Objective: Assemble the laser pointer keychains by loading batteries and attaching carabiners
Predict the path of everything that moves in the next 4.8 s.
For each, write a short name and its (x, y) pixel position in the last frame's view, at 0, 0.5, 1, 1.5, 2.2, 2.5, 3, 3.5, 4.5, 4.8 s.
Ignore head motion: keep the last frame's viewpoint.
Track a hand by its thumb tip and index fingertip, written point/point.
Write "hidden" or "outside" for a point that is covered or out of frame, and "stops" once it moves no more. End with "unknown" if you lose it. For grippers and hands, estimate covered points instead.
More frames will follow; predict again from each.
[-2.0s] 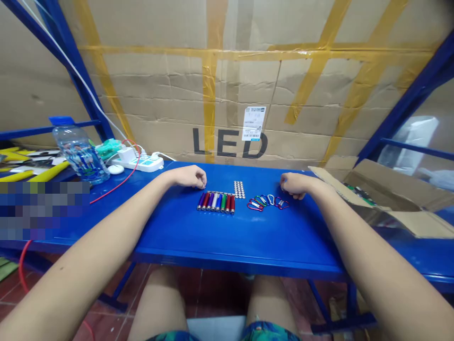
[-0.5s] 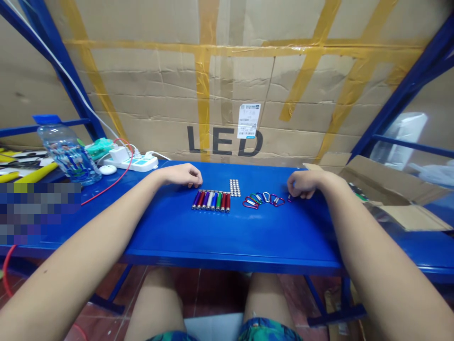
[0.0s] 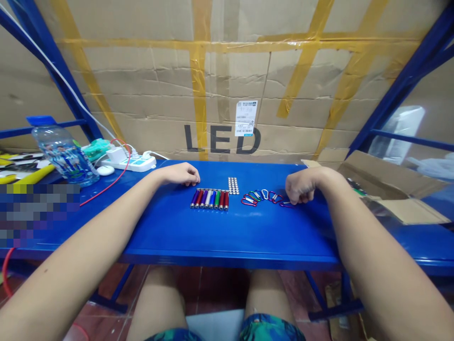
left hand: (197, 182)/(197, 185) (197, 182)/(197, 185) (196, 182)/(197, 184) (196, 175)/(197, 177) (196, 176)/(197, 177) (196, 176)/(197, 177) (195, 175)/(196, 177) (224, 182)/(227, 185) (226, 189)/(225, 194) (225, 177)/(226, 180)
right hand: (294, 207)/(296, 203) (288, 206)/(292, 203) (293, 200)/(296, 199) (274, 182)/(276, 183) (273, 182)/(276, 183) (274, 181)/(276, 182) (275, 181)/(275, 183) (242, 188)/(235, 192) (228, 203)/(232, 203) (228, 204)/(231, 203)

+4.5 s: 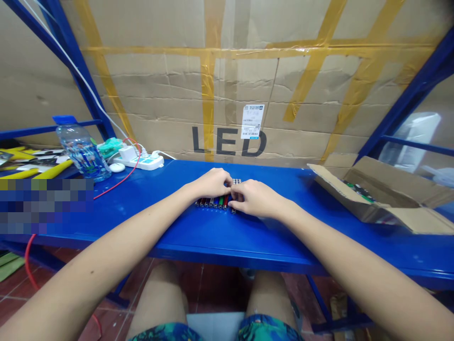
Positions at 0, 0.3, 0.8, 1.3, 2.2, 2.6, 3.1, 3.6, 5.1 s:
red laser pointer: (233, 200) (233, 198) (258, 169) (259, 171) (256, 171) (253, 174) (252, 175) (248, 174) (250, 177)
silver button battery: hidden hidden hidden hidden (239, 198) (239, 198) (238, 197) (245, 174) hidden
left hand: (230, 190)/(229, 194) (229, 177)/(230, 180) (221, 177)/(222, 179) (235, 192)/(240, 195) (237, 193)/(234, 196) (235, 194)/(233, 199) (236, 199)/(232, 201) (246, 176)/(246, 177) (236, 192)/(237, 195)
right hand: (231, 203)/(236, 203) (231, 204)/(235, 203) (261, 175)/(255, 169) (262, 176)/(257, 174) (260, 177)/(256, 175) (257, 179)/(253, 178) (254, 181)/(251, 179) stops

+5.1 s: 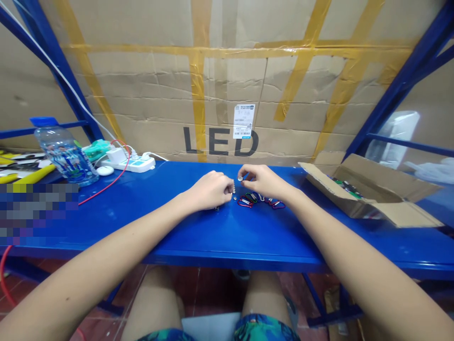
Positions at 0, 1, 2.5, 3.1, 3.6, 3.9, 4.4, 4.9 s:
red laser pointer: (242, 177) (245, 174) (233, 177) (200, 162) (217, 171) (218, 168) (220, 170) (222, 170)
silver pointer end cap: hidden hidden hidden (212, 182) (224, 166) stops
silver button battery: (236, 198) (236, 197) (230, 178) hidden hidden hidden hidden hidden
left hand: (228, 192)/(229, 195) (235, 197)/(233, 200) (232, 180)/(230, 177) (201, 154)/(201, 154) (221, 172)/(222, 170) (222, 171)/(222, 171) (221, 167)/(219, 176) (222, 170)/(224, 174)
right hand: (245, 182)/(240, 181) (246, 179)/(243, 177) (229, 184)/(234, 180) (214, 181)/(210, 183) (225, 162)/(230, 164) (224, 165)/(227, 167) (225, 169)/(227, 173) (226, 173)/(234, 181)

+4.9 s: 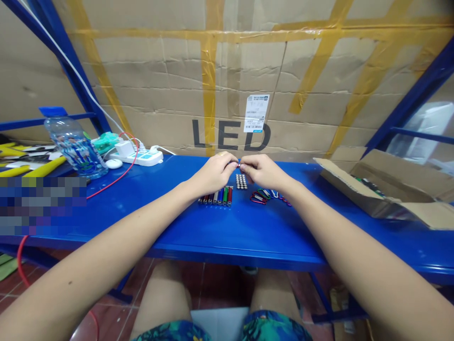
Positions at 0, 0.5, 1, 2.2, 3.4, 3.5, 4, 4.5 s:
red carabiner: (258, 200) (258, 200) (258, 200) (258, 199) (250, 172) (250, 171) (243, 164) (241, 162)
right hand: (240, 167)/(248, 175) (241, 168)/(248, 175) (241, 172)/(249, 178) (256, 201)/(263, 199) (243, 171)/(255, 172) (242, 169)/(253, 172) (244, 163)/(241, 171) (244, 164)/(239, 171)

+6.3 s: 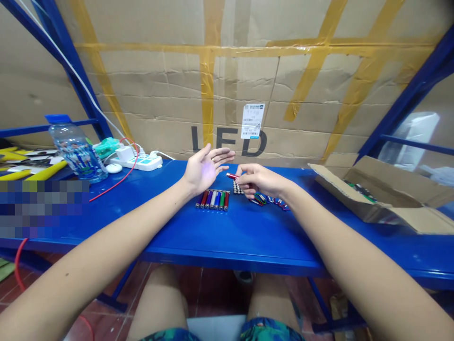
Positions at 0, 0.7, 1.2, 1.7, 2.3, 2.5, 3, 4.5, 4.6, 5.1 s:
red laser pointer: (233, 176) (233, 178) (233, 176) (233, 178) (232, 177) (232, 177) (230, 175) (236, 172) (240, 171) (239, 174)
left hand: (215, 143)/(233, 151) (215, 141)/(236, 158) (214, 140)/(234, 159) (213, 141)/(233, 160) (211, 142)/(230, 159) (211, 142)/(229, 159) (210, 141)/(229, 160) (210, 140)/(229, 160) (210, 140)/(228, 160) (210, 146)/(219, 161)
right hand: (233, 182)/(243, 178) (235, 184)/(240, 180) (233, 182)/(239, 178) (233, 185)/(239, 178) (232, 184)/(238, 180) (231, 184)/(237, 179) (232, 178)/(236, 177) (237, 173)/(239, 175) (241, 172)/(243, 174) (245, 174)/(240, 172)

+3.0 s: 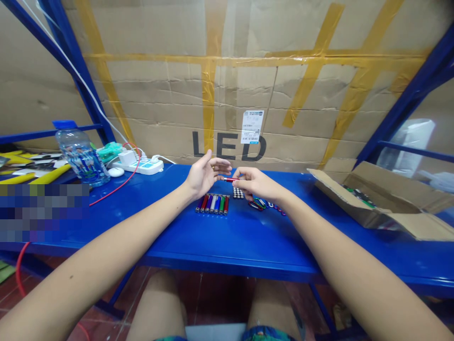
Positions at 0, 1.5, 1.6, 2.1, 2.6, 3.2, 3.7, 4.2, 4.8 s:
red laser pointer: (230, 180) (236, 176) (240, 175) (239, 178) stops
left hand: (211, 146)/(229, 165) (211, 146)/(229, 165) (211, 146)/(228, 165) (211, 151)/(219, 165) (212, 164)/(213, 175) stops
right hand: (232, 183)/(236, 182) (237, 178)/(239, 180) (241, 177)/(243, 178) (245, 178)/(240, 177) (245, 178)/(240, 179) (245, 178)/(240, 177) (245, 179)/(239, 176) stops

